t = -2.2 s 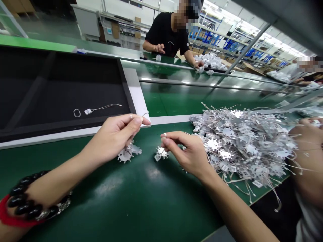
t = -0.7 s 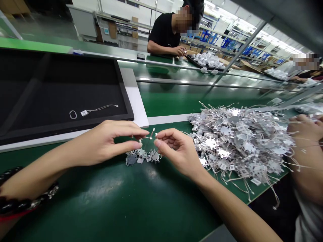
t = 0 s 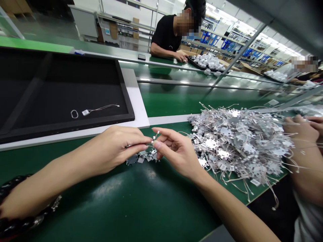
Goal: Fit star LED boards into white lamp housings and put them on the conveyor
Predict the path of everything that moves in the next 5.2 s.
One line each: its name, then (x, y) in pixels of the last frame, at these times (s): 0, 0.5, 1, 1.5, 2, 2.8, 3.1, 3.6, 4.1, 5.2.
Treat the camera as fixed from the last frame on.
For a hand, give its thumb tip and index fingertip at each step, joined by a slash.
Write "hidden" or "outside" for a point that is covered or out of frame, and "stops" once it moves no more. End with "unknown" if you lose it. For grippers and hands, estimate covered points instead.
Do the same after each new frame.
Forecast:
bunch of star LED boards: (136, 158) (137, 157) (139, 158) (148, 158) (152, 161) (148, 154) (141, 159) (142, 158) (144, 157) (146, 159)
star LED board with wire: hidden hidden hidden hidden hidden hidden (180, 139) (177, 147) (173, 154) (169, 149)
left hand: (148, 146)/(153, 148) (148, 142)/(151, 142) (146, 145)/(149, 148) (153, 147)/(163, 148) (158, 151)/(162, 150) (153, 138)/(154, 145) (153, 140)/(154, 146) (155, 140)/(155, 147) (155, 139)/(156, 145) (156, 142)/(157, 147)
right hand: (153, 145)/(150, 133) (156, 144)/(156, 140) (156, 146)/(148, 141) (156, 147)/(149, 145) (157, 147)/(150, 143) (181, 133)/(178, 134) (178, 126)/(180, 135) (164, 135)/(164, 141) (180, 159)/(177, 153) (173, 138)/(168, 131)

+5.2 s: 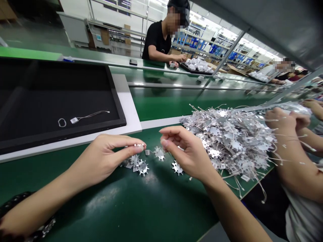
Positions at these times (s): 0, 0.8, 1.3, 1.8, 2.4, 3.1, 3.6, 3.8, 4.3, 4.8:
bunch of star LED boards: (136, 165) (143, 173) (143, 177) (138, 172) (136, 170) (136, 169) (138, 172) (139, 171) (131, 168) (134, 170)
star LED board with wire: (159, 153) (147, 149) hidden hidden hidden hidden hidden hidden hidden hidden
star LED board with wire: hidden hidden hidden (179, 152) (166, 149) hidden hidden hidden hidden hidden
left hand: (146, 147)/(147, 152) (153, 158)/(155, 157) (151, 161)/(152, 168) (148, 151)/(147, 162) (147, 150)/(148, 156) (147, 149)/(150, 153) (150, 151)/(155, 149) (150, 153)/(155, 151) (143, 142)/(142, 154) (149, 152)/(149, 144)
right hand: (163, 142)/(157, 134) (151, 158)/(149, 167) (149, 154)/(147, 149) (175, 158)/(176, 152) (167, 139)/(167, 144) (148, 157)/(144, 160) (147, 153)/(146, 157) (148, 152)/(146, 158) (162, 192)/(153, 180) (160, 150)/(150, 145)

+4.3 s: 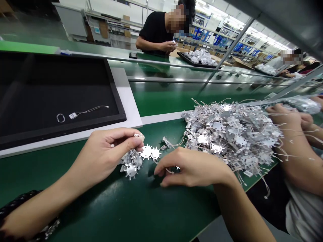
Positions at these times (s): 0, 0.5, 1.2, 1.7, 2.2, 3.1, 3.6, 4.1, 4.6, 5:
bunch of star LED boards: (131, 163) (134, 165) (138, 160) (145, 159) (139, 166) (128, 180) (130, 174) stops
star LED board with wire: hidden hidden hidden hidden hidden (163, 144) (160, 140) (163, 126) stops
left hand: (143, 137)/(142, 149) (149, 147)/(149, 139) (153, 170)/(149, 159) (148, 161)/(148, 163) (149, 153)/(133, 163) (142, 140)/(125, 169) (144, 136)/(133, 159) (142, 139)/(133, 162) stops
right hand: (163, 187)/(154, 175) (161, 145)/(151, 140) (154, 145)/(149, 149) (153, 145)/(148, 148) (151, 151)/(148, 154) (180, 137)/(175, 141) (169, 134)/(163, 127) (166, 143)/(160, 136) (167, 144)/(167, 142) (166, 140)/(165, 143)

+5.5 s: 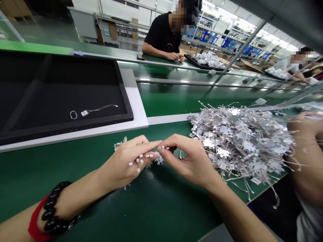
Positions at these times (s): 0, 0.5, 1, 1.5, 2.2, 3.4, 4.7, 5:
bunch of star LED boards: (132, 161) (133, 162) (133, 164) (130, 167) (130, 164) (129, 166) (140, 166) (141, 166)
star LED board with wire: hidden hidden hidden hidden hidden (173, 132) (153, 159) (149, 161)
left hand: (154, 153)/(164, 146) (153, 152)/(161, 156) (158, 157)/(149, 171) (145, 123)/(131, 150) (148, 125)/(139, 148) (148, 129)/(139, 151) (157, 150)/(161, 150) (155, 150)/(153, 161)
right hand: (160, 149)/(158, 152) (159, 154)/(158, 156) (152, 162)/(149, 159) (190, 130)/(186, 134) (187, 147)/(186, 151) (192, 139)/(185, 140) (154, 149)/(139, 152) (166, 141)/(155, 141)

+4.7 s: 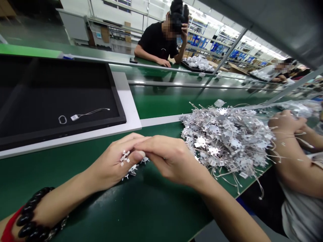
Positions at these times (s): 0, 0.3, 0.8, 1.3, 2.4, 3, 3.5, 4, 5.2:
bunch of star LED boards: (131, 168) (133, 168) (127, 162) (126, 163) (119, 162) (117, 160) (106, 158) (80, 167) (87, 157)
star LED board with wire: (144, 160) (142, 163) (140, 152) hidden hidden hidden hidden hidden hidden
star LED board with wire: hidden hidden hidden hidden (162, 149) (127, 156) hidden hidden hidden
left hand: (147, 151)/(153, 151) (148, 151)/(145, 162) (135, 132)/(134, 151) (133, 132)/(134, 147) (128, 125)/(129, 142) (126, 121)/(127, 139) (129, 135)/(119, 148) (110, 131)/(109, 136) unknown
right hand: (146, 150)/(131, 154) (156, 142)/(146, 142) (197, 148)/(197, 148) (189, 142)/(189, 145) (191, 116)/(191, 125) (124, 129)/(124, 136) (160, 127)/(160, 132) (173, 112)/(172, 107) (135, 139)/(130, 139)

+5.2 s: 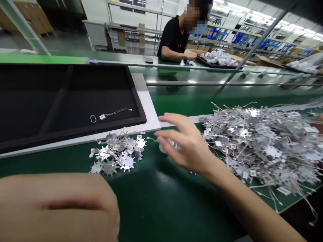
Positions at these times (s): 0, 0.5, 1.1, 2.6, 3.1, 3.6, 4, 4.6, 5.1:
star LED board with wire: (140, 143) (140, 143) (155, 139) (147, 154) (158, 154) (161, 141) (152, 138) (156, 136) (162, 140)
right hand: (159, 140)/(153, 140) (136, 162)/(138, 161) (165, 133)/(156, 135) (148, 163)/(144, 150) (156, 141)/(158, 148) (168, 133)/(169, 133) (167, 141)/(171, 118) (162, 142)/(160, 139) (167, 141)/(170, 147)

